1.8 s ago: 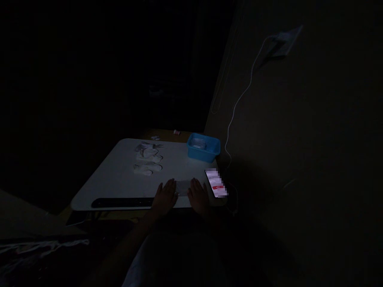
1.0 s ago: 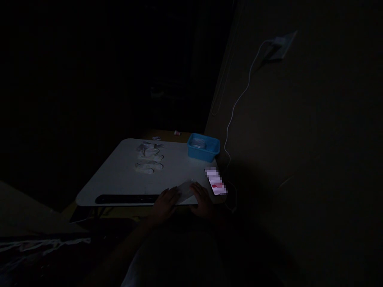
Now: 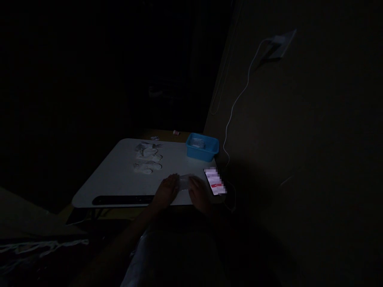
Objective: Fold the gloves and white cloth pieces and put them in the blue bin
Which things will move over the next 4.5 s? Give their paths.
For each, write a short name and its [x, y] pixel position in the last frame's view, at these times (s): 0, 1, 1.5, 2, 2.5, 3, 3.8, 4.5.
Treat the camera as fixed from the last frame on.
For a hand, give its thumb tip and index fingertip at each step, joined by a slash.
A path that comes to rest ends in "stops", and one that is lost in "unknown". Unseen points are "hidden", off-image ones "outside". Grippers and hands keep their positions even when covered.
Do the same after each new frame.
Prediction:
left hand: [176, 187]/[178, 176] [178, 191]/[177, 180] [177, 191]/[177, 181] [177, 191]/[177, 181] [177, 193]/[179, 179] [175, 183]/[170, 172] [180, 181]/[179, 183] [177, 182]/[179, 183]
right hand: [190, 189]/[187, 178] [192, 179]/[194, 171] [180, 187]/[180, 178] [191, 183]/[191, 175] [185, 185]/[183, 179] [186, 184]/[186, 184] [184, 181]/[186, 185] [188, 183]/[189, 187]

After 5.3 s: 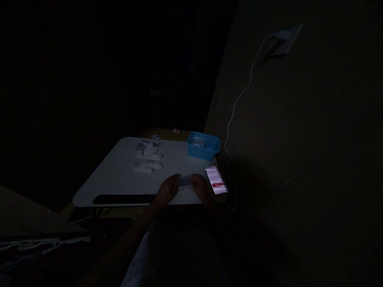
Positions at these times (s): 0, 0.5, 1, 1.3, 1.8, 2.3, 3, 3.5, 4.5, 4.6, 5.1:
left hand: [176, 185]/[181, 175] [178, 190]/[181, 179] [189, 187]/[188, 177] [188, 186]/[187, 178] [174, 186]/[175, 176] [175, 180]/[178, 171] [179, 185]/[181, 176] [178, 185]/[181, 175] [178, 185]/[178, 175] [179, 184]/[179, 174] [182, 187]/[183, 178]
right hand: [191, 183]/[188, 176] [180, 188]/[182, 176] stops

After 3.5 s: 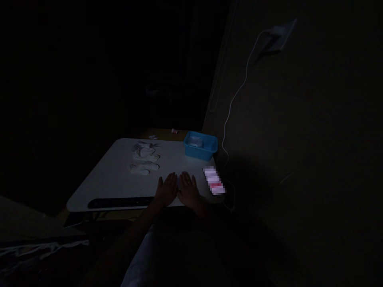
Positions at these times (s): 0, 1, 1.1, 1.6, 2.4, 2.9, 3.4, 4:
left hand: [176, 186]/[178, 176] [175, 186]/[175, 176] [176, 185]/[177, 175] [180, 188]/[180, 178] [179, 188]/[180, 178] [179, 189]/[180, 177] [178, 185]/[176, 172] [170, 180]/[171, 170]
right hand: [178, 191]/[180, 176] [175, 192]/[178, 178] [175, 192]/[178, 177] [176, 192]/[178, 177] [184, 183]/[182, 173] [183, 180]/[185, 181] [186, 177]/[186, 178] [187, 186]/[185, 177]

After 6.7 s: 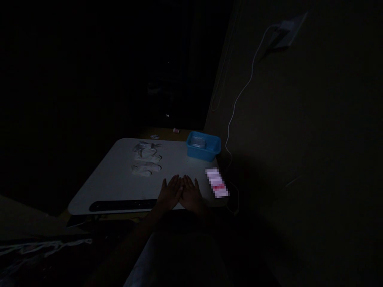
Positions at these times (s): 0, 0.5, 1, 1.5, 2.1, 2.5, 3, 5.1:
clear plastic glove: hidden hidden hidden hidden [184, 184] [182, 182] [184, 182] [194, 142]
right hand: [179, 193]/[181, 179] [178, 194]/[181, 179] [179, 194]/[181, 179] [179, 194]/[181, 179] [186, 194]/[185, 181] [186, 190]/[181, 184] [187, 188]/[184, 188] [192, 140]/[188, 137]

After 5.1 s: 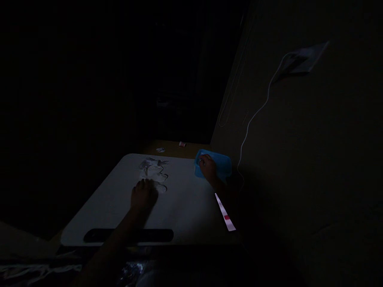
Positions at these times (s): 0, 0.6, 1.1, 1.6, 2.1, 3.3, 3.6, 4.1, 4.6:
clear plastic glove: [153, 163] [154, 163] [149, 165] [160, 157] [183, 177] [196, 202] [190, 207] [192, 200] [190, 201]
right hand: [202, 160]/[198, 157] [185, 187]/[180, 185] [184, 183]/[179, 181] [187, 181]/[182, 178] [192, 181]/[192, 178] [209, 178]/[206, 179] [197, 186]/[193, 176] [200, 219]/[192, 213] [196, 220]/[191, 211]

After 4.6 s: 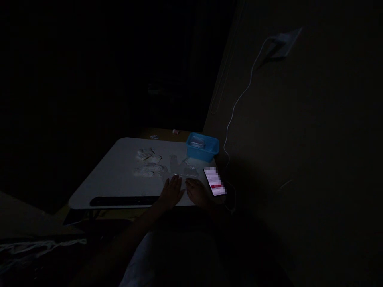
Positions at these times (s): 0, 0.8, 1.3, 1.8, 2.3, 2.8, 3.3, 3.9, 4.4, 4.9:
right hand: [187, 189]/[183, 182] [189, 184]/[188, 175] [189, 172]/[189, 167] [186, 176]/[185, 169] [183, 177]/[178, 170] [180, 174]/[176, 168] [186, 164]/[184, 158] [194, 177]/[194, 171] [196, 172]/[193, 167] [193, 182]/[191, 167]

